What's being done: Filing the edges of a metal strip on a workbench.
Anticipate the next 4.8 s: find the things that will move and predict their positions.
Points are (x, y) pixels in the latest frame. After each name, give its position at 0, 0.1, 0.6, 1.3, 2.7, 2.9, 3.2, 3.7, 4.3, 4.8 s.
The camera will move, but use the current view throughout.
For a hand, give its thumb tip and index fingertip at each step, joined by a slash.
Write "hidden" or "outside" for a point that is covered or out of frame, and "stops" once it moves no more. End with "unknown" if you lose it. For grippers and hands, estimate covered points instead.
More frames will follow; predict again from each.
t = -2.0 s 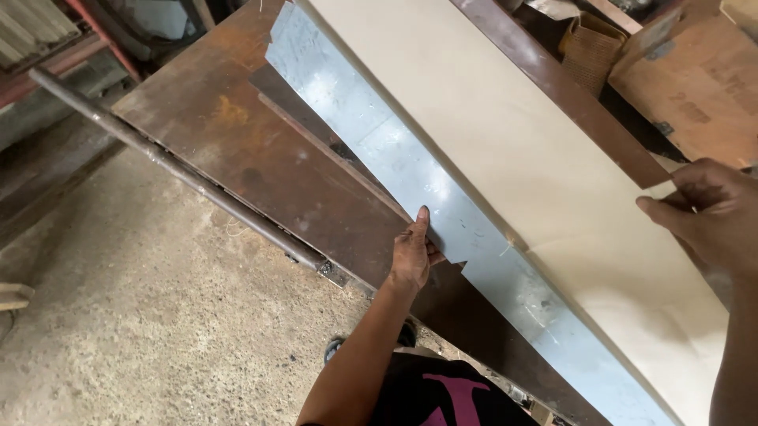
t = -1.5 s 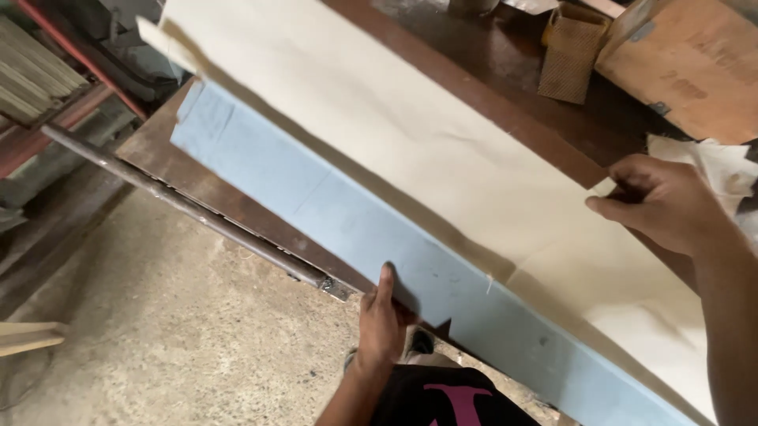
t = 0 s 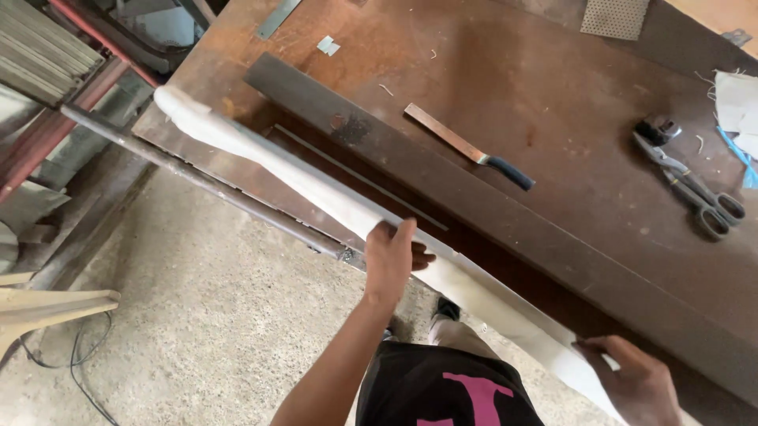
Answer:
long folded metal strip, brown and blue with white film: (448, 270) (458, 263) (476, 216) (484, 211) (436, 203) (435, 201) (438, 200) (442, 206) (473, 200) (468, 210)
flat metal file with dark blue handle: (469, 150) (469, 150) (469, 150) (469, 150) (469, 150) (469, 150) (469, 150) (469, 150) (464, 160) (523, 205)
left hand: (413, 223)/(417, 238) (432, 190)/(438, 203) (458, 174)/(430, 153) (400, 144)/(367, 144) (442, 141)/(426, 152) (443, 137)/(429, 152) (444, 134)/(430, 155) (439, 130)/(401, 105) (429, 164)/(372, 122) (430, 171)/(368, 126)
right hand: (584, 358)/(582, 344) (593, 327)/(590, 316) (573, 240)/(592, 259) (587, 238)/(590, 259) (475, 184)/(478, 185) (474, 183)/(477, 189) (473, 181)/(479, 191) (476, 180)/(482, 191) (495, 177)/(507, 179) (553, 226)/(564, 235)

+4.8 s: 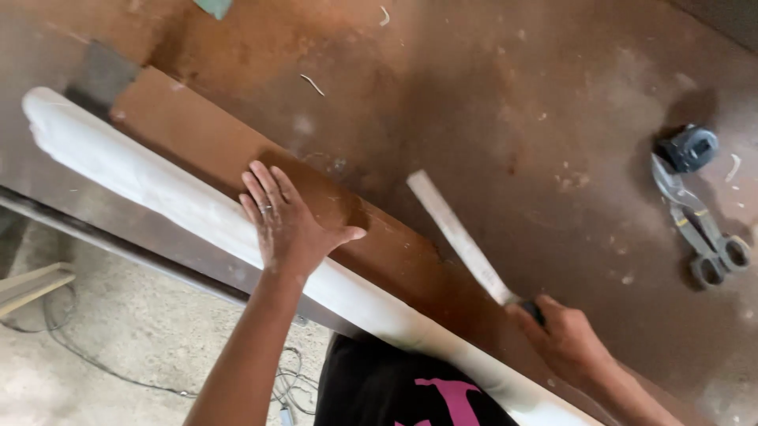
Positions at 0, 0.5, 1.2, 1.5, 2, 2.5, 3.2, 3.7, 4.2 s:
long folded metal strip, brown and blue with white film: (409, 296) (410, 294) (380, 273) (384, 271) (379, 265) (376, 263) (385, 278) (410, 282) (419, 284)
flat metal file with dark blue handle: (486, 272) (431, 198) (369, 164) (338, 132) (301, 120) (273, 81) (289, 108) (382, 214) (459, 162)
left hand: (364, 228)/(269, 164) (369, 227)/(275, 166) (293, 190)/(203, 130) (288, 187)/(200, 127) (293, 190)/(205, 128) (293, 190)/(204, 131) (297, 186)/(208, 125) (301, 188)/(209, 128) (387, 231)/(302, 171)
right hand: (515, 315)/(528, 324) (462, 261)/(480, 272) (372, 216)/(410, 203) (360, 181)/(392, 183) (320, 136)/(358, 145) (297, 102)/(328, 121) (310, 117)/(341, 152) (426, 215)/(426, 237) (477, 222)/(472, 228)

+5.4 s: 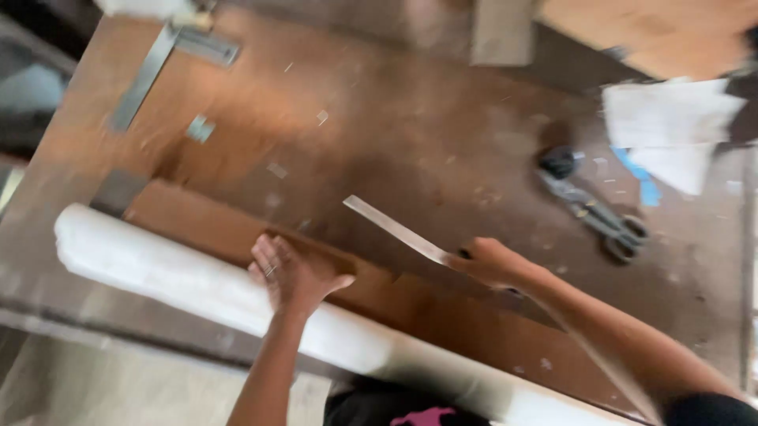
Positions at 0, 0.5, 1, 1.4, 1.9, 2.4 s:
long folded metal strip, brown and blue with white film: (385, 314) (372, 325) (346, 373) (331, 408) (421, 256) (436, 217)
flat metal file with dark blue handle: (426, 248) (434, 234) (434, 234) (434, 234) (434, 234) (463, 248)
left hand: (350, 284)/(273, 240) (335, 286)/(294, 231) (277, 325)/(255, 305) (232, 307)/(166, 281) (307, 217)/(242, 191) (354, 194)/(314, 185)
right hand: (445, 263)/(465, 271) (446, 347)/(466, 328) (431, 412)/(450, 412) outside (586, 282)/(640, 307) (466, 274)/(484, 274)

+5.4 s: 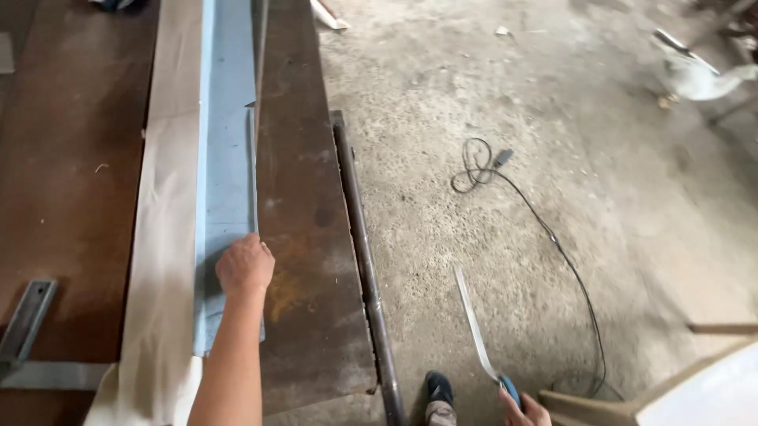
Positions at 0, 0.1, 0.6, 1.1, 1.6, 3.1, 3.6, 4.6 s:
long folded metal strip, brown and blue with white film: (204, 118) (197, 129) (181, 141) (194, 130) (187, 130) (209, 120) stops
flat metal file with dark blue handle: (483, 355) (462, 342) (272, 274) (284, 270) (268, 275) (301, 181) (252, 198) (252, 200)
left hand: (261, 246)/(254, 250) (269, 242)/(256, 256) (267, 248)/(261, 259) (235, 237)/(222, 238) (212, 229)/(218, 240) (236, 188)/(209, 159) (239, 155)/(219, 133) (238, 158)/(215, 135)
right hand: (504, 397)/(503, 403) (482, 400)/(480, 397) (276, 316)/(300, 320) (289, 316)/(306, 323) (265, 325)/(278, 332) (324, 214)/(302, 232) (266, 224)/(261, 246) (270, 214)/(263, 237)

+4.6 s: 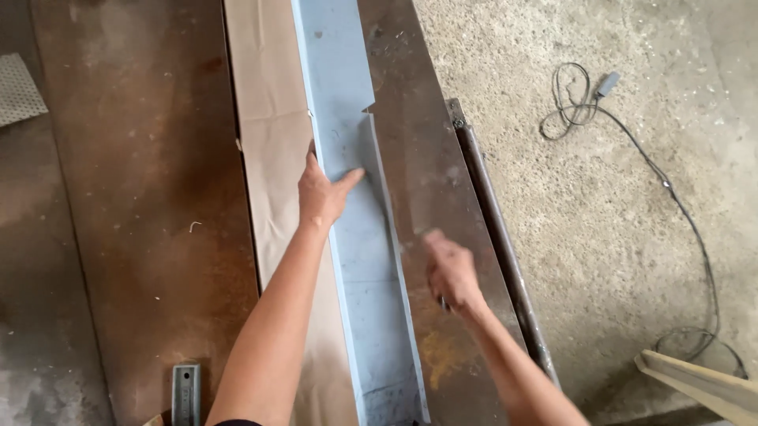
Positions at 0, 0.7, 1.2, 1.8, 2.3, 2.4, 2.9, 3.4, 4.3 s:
long folded metal strip, brown and blue with white film: (308, 118) (320, 110) (324, 120) (339, 140) (338, 174) (345, 172) (341, 174) (329, 153) (306, 139)
flat metal file with dark blue handle: (420, 231) (523, 246) (512, 266) (567, 383) outside outside (505, 411) (504, 357) (443, 233)
left hand: (368, 172)/(316, 142) (383, 241)/(341, 209) (388, 250)/(341, 216) (420, 316)/(369, 278) (420, 333)/(367, 299) (422, 333)/(371, 297) (429, 334)/(372, 300) (420, 333)/(361, 296) (374, 232)/(320, 193)
right hand: (431, 235)/(431, 265) (518, 295)/(511, 309) (501, 304)/(495, 338) (568, 416)/outside outside outside outside (504, 376)/(501, 418) (441, 261)/(442, 299)

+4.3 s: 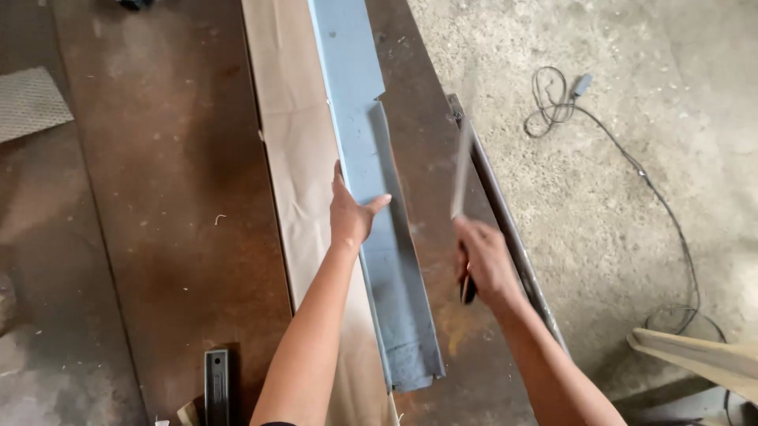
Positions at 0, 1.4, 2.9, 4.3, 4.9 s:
long folded metal strip, brown and blue with white film: (324, 109) (333, 94) (334, 90) (321, 48) (333, 51)
flat metal file with dark blue handle: (459, 189) (480, 282) (552, 360) (444, 158) (423, 150)
left hand: (390, 197)/(337, 163) (419, 229)/(371, 214) (410, 208)/(368, 190) (409, 189)/(357, 165) (408, 198)/(361, 171)
right hand: (458, 216)/(461, 251) (461, 317)/(486, 332) (556, 385)/(550, 405) (445, 198)/(447, 230) (417, 181)/(433, 203)

